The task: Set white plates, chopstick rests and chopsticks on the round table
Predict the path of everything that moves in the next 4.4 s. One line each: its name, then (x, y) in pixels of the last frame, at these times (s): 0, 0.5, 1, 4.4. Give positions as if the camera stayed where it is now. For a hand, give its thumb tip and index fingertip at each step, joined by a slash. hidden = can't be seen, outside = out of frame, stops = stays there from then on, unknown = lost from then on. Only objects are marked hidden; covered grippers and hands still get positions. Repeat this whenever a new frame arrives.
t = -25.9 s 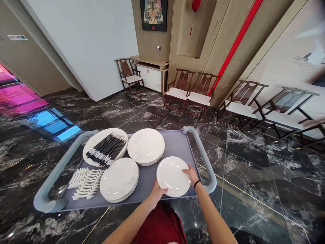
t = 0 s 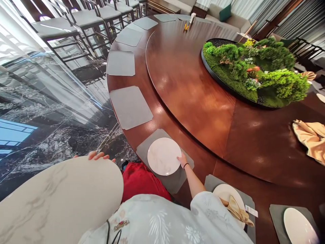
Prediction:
large white marbled plate: hidden hidden (87, 101) (123, 70)
right hand: (178, 154)/(179, 151) (123, 142)/(124, 139) (125, 107)/(127, 111) (115, 57)/(118, 62)

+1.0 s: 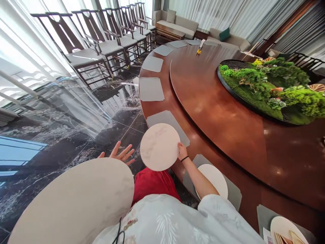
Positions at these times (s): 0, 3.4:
large white marbled plate: (160, 146) (166, 103)
right hand: (178, 142)/(176, 144) (148, 87)/(150, 91)

